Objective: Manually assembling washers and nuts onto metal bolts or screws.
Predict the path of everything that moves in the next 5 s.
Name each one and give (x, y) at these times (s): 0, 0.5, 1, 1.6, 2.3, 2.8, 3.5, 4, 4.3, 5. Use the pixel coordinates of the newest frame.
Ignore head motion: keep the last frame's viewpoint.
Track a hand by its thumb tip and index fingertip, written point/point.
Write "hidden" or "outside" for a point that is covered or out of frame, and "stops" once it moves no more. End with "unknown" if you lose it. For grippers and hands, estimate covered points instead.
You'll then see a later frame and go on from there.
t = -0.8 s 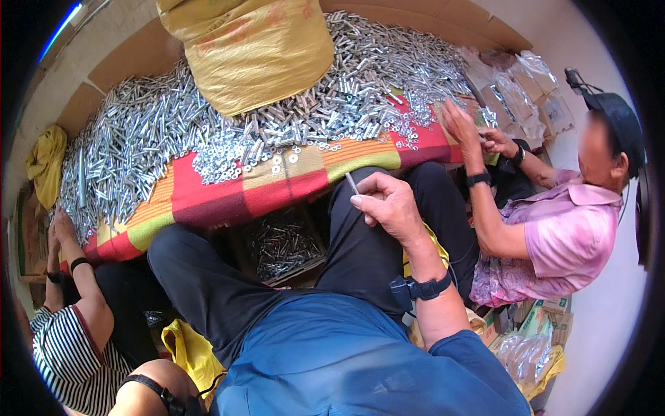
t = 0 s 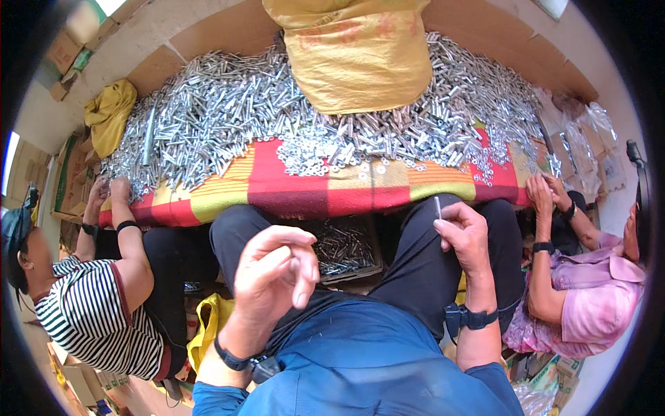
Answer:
threaded steel bolt: (437, 209) (437, 208) (437, 209) (437, 209) (365, 241) (323, 225) (306, 230) (323, 219) (328, 223) (339, 238)
silver metal anchor sleeve: hidden hidden hidden hidden hidden hidden hidden (359, 165) (348, 191) (350, 227)
left hand: (282, 251)/(308, 235) (288, 241)/(312, 224) (296, 203)/(272, 178) (299, 217)/(291, 208) (352, 243)/(360, 247) (318, 213)/(329, 222) (308, 215)/(320, 219) (326, 219)/(336, 225) (330, 225)/(340, 231) (342, 242)/(349, 246)
right hand: (438, 223)/(440, 220) (438, 222)/(439, 220) (438, 223)/(439, 221) (438, 223)/(439, 221) (373, 252)/(374, 243) (325, 232)/(328, 224) (351, 166)/(348, 157) (353, 171)/(347, 163) (345, 198)/(342, 183) (345, 229)/(347, 225)

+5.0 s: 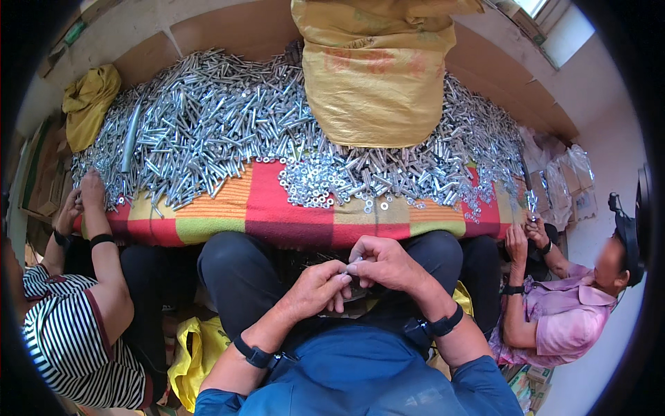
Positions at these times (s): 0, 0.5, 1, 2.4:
left hand: (347, 277)/(351, 280) (339, 266)/(345, 265) (337, 263)/(343, 255) (327, 253)/(330, 270)
right hand: (353, 265)/(353, 261) (364, 272)/(361, 261) (367, 253)/(365, 244) (388, 201)/(392, 199)

